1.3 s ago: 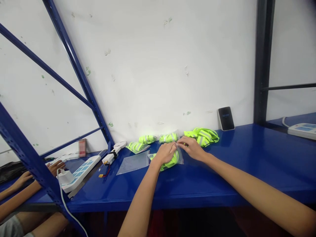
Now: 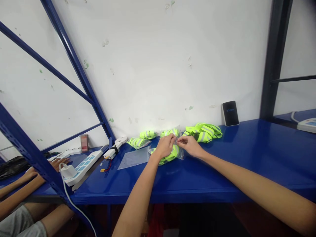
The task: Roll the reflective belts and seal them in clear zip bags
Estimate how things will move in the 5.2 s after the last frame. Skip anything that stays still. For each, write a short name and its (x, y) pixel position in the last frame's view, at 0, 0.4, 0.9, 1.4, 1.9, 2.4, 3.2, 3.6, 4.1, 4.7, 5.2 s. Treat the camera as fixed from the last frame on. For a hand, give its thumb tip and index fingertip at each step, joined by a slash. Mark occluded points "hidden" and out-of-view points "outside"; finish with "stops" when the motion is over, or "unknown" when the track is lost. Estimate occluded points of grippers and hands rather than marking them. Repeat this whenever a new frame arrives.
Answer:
zip bag with rolled reflective belt: (169, 153) (169, 153) (168, 153) (166, 153) (165, 153) (162, 154) (160, 153) (161, 153) (163, 152) (164, 152) (166, 152)
left hand: (175, 138)/(176, 142) (175, 138)/(176, 142) (176, 139)/(175, 141) (176, 141)/(175, 141) (173, 140)/(173, 141) (172, 142)/(173, 143) (164, 139)/(164, 140) (164, 139)/(164, 140) (168, 138)/(169, 139) (172, 138)/(171, 142) (174, 140)/(174, 143)
right hand: (176, 143)/(176, 144) (176, 143)/(176, 144) (176, 142)/(175, 143) (176, 143)/(175, 145) (176, 142)/(173, 142) (175, 144)/(175, 147) (177, 138)/(178, 142) (178, 142)/(176, 141) (178, 143)/(177, 146) (179, 146)/(179, 148) (179, 149)/(180, 151)

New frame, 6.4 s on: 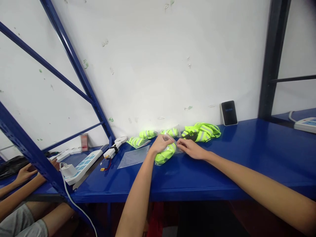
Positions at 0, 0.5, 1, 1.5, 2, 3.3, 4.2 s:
zip bag with rolled reflective belt: (166, 152) (168, 153) (168, 153) (168, 153) (166, 152) (166, 130) (177, 127)
left hand: (174, 140)/(174, 143) (176, 143)/(176, 145) (178, 142)/(177, 145) (174, 141)/(175, 142) (168, 138)/(168, 140) (149, 145)/(151, 149) (164, 125)/(168, 120)
right hand: (178, 145)/(179, 148) (177, 143)/(178, 146) (177, 144)/(178, 147) (176, 144)/(177, 147) (176, 145)/(177, 148) (172, 124)/(180, 129) (195, 136)/(199, 139)

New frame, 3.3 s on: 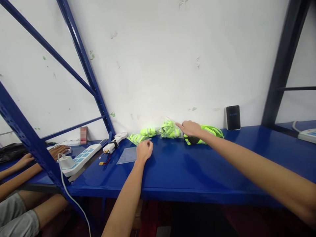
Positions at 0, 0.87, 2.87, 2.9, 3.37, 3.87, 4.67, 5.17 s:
zip bag with rolled reflective belt: (170, 129) (181, 129) (165, 126) stops
neon reflective belt with black buckle: (206, 134) (205, 135) (192, 156) (192, 155) (195, 148) (189, 130) (166, 151) (161, 163)
left hand: (151, 143)/(152, 147) (168, 124)/(172, 120) (180, 137)/(183, 137) (180, 137)/(184, 137) (173, 125)/(169, 118) (189, 134)/(182, 127) (174, 144)/(175, 145) (168, 156)/(168, 146)
right hand: (176, 124)/(183, 130) (198, 138)/(201, 141) (183, 140)/(177, 133) (183, 140)/(177, 133) (178, 136)/(174, 130) (180, 101)/(182, 99) (192, 127)/(192, 123) (197, 143)/(191, 144)

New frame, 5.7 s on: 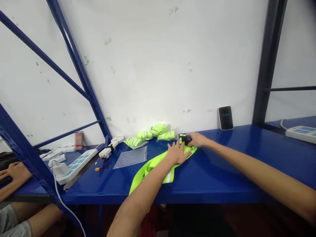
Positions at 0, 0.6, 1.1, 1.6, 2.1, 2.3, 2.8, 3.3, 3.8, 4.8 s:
neon reflective belt with black buckle: (160, 165) (159, 165) (158, 165) (167, 164) (169, 160) (171, 159) (173, 154) (173, 152) (166, 155) (165, 149)
left hand: (193, 151)/(185, 141) (188, 153)/(179, 139) (188, 156)/(175, 137) (186, 158)/(177, 144) (187, 157)/(178, 148) (186, 158)/(179, 150) (182, 163)/(174, 148) (179, 162)/(173, 144) (173, 156)/(170, 144) (163, 141)/(160, 139)
right hand: (189, 145)/(184, 139) (180, 147)/(175, 144) (182, 147)/(179, 143) (184, 145)/(181, 145) (186, 151)/(177, 142) (185, 154)/(174, 145) (177, 153)/(175, 146) (185, 151)/(175, 141) (175, 154)/(169, 150) (174, 152)/(168, 141)

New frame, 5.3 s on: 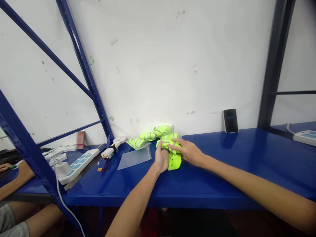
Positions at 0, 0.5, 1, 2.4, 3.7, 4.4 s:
neon reflective belt with black buckle: (172, 151) (174, 147) (172, 141) (178, 158) (171, 160) (174, 152)
left hand: (164, 140)/(177, 142) (170, 141)/(174, 139) (169, 143)/(171, 145) (171, 147)/(171, 151) (159, 138)/(163, 134) (150, 157)/(149, 146)
right hand: (182, 152)/(169, 145) (179, 145)/(173, 139) (179, 144)/(173, 133) (176, 149)/(172, 152) (171, 157)/(163, 150) (178, 148)/(173, 146)

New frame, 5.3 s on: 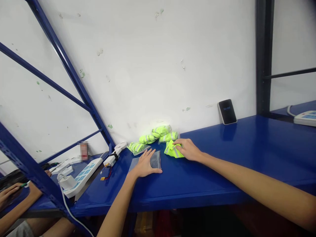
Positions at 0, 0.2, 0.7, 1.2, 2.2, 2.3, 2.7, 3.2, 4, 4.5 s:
clear zip bag: (146, 163) (147, 162) (153, 156) (156, 160) (157, 160) (157, 160) (158, 158) (160, 156) (164, 153) (170, 155)
left hand: (162, 172)/(157, 150) (163, 168)/(160, 151) (175, 158)/(168, 141) (178, 164)/(172, 142) (181, 166)/(172, 148) (180, 166)/(173, 148) (180, 161)/(174, 146) (184, 160)/(176, 142) (185, 161)/(174, 141) (191, 161)/(185, 143)
right hand: (177, 146)/(172, 144) (178, 144)/(174, 142) (179, 143)/(175, 142) (178, 147)/(174, 147) (178, 153)/(171, 152) (178, 154)/(170, 153) (177, 152)/(171, 148) (176, 147)/(174, 134) (182, 152)/(172, 146) (177, 156)/(176, 149)

